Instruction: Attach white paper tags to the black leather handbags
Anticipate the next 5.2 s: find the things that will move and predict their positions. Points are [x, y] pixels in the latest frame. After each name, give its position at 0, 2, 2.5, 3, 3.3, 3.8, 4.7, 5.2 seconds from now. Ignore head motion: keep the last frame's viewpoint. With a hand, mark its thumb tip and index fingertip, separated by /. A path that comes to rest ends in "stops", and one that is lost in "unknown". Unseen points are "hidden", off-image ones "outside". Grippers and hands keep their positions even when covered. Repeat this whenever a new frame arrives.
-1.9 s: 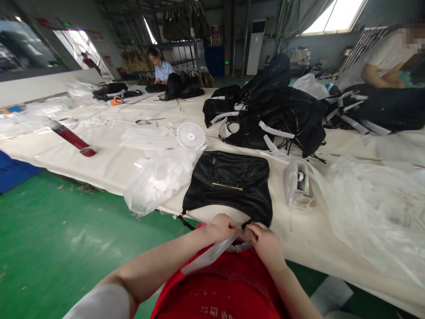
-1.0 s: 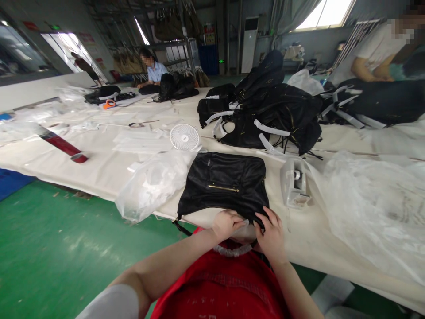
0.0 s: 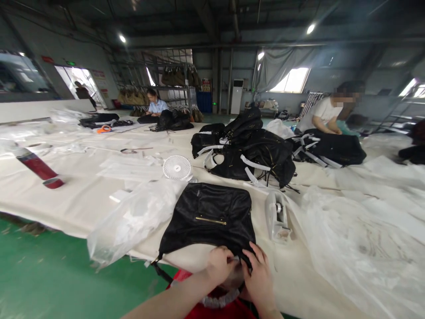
black leather handbag with gold zipper: [211, 218] [207, 217] [204, 211] [202, 206] [207, 218] stops
white paper strip: [234, 261] [229, 256] [227, 262] [225, 269] [229, 256] [234, 263] stops
left hand: [236, 260]/[234, 263] [225, 255]/[228, 228] unknown
right hand: [245, 258]/[243, 250] [236, 252]/[237, 273] unknown

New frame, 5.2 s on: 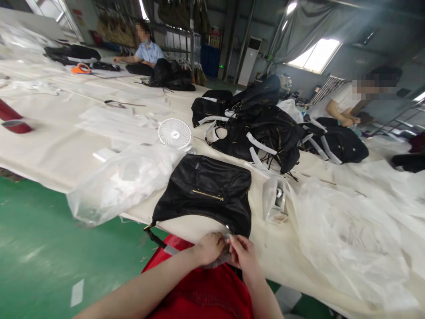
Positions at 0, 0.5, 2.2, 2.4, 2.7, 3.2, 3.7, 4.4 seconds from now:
white paper strip: [225, 239] [224, 238] [223, 238] [188, 265] [187, 276] [183, 284] [218, 244] [189, 271]
left hand: [223, 240]/[224, 248] [226, 234]/[224, 244] [217, 235]/[218, 244] [219, 241]/[217, 245] [219, 250]/[217, 250] [219, 247]/[220, 255] [218, 262]/[224, 251] [196, 258]/[199, 270]
right hand: [233, 234]/[231, 245] [225, 244]/[225, 253] [218, 241]/[214, 250] unknown

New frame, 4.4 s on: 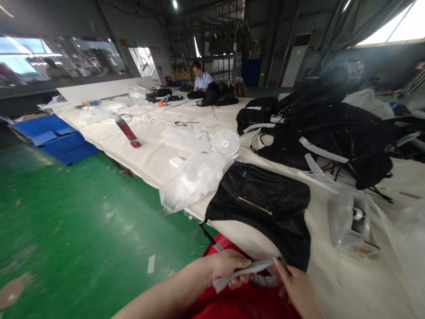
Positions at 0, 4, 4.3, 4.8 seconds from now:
white paper strip: hidden [231, 209] [224, 202] [231, 243]
left hand: [250, 262]/[254, 275] [233, 209]/[233, 214] [234, 188]/[233, 192] [251, 222]/[246, 230]
right hand: [273, 260]/[272, 274] [306, 246]/[298, 237] [275, 254]/[278, 254] [275, 228]/[277, 238]

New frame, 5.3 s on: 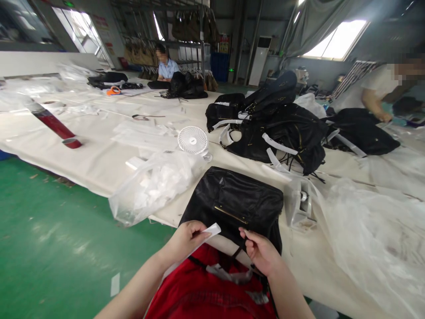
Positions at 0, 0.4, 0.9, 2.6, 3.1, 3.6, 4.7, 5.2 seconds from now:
black leather handbag with gold zipper: [234, 209] [233, 209] [233, 210] [242, 197] [240, 197] [227, 203] [235, 207] [237, 207]
white paper strip: [199, 238] [200, 244] [209, 253] hidden hidden hidden [221, 257] [224, 253]
left hand: [210, 233]/[205, 240] [206, 243]/[201, 249] [212, 254]/[208, 258] unknown
right hand: [244, 231]/[243, 230] [244, 235]/[243, 234] [241, 230]/[240, 230] [240, 228]/[245, 219] [240, 230]/[241, 220] [247, 226]/[247, 219] [249, 229]/[244, 223] [251, 229]/[249, 224]

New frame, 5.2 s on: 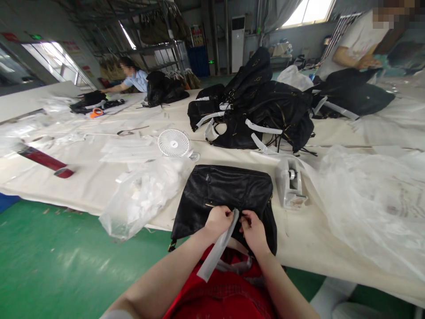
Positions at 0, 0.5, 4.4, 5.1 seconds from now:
white paper strip: [218, 247] [216, 247] [218, 235] [209, 252]
right hand: [242, 218]/[241, 213] [241, 216]/[238, 217] [269, 211]/[265, 216] [233, 218]/[235, 228]

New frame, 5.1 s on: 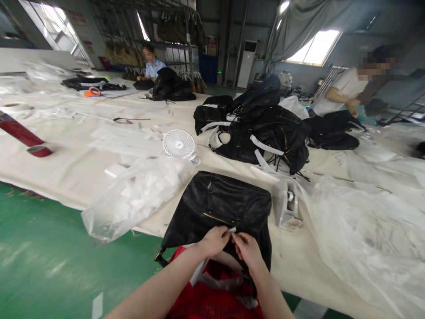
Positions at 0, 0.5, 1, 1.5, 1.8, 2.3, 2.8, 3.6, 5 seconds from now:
white paper strip: [203, 266] [204, 263] [204, 265] [206, 273] [207, 279] [229, 235] [221, 247] [206, 272] [192, 262]
left hand: [228, 233]/[230, 242] [230, 222]/[228, 237] [228, 239]/[231, 243] unknown
right hand: [232, 232]/[233, 243] [233, 237]/[232, 243] [233, 234]/[233, 244] [233, 241]/[230, 244] [232, 245]/[230, 247] [237, 234]/[234, 246] [232, 239]/[234, 248] [231, 246]/[230, 253] [232, 234]/[237, 246]

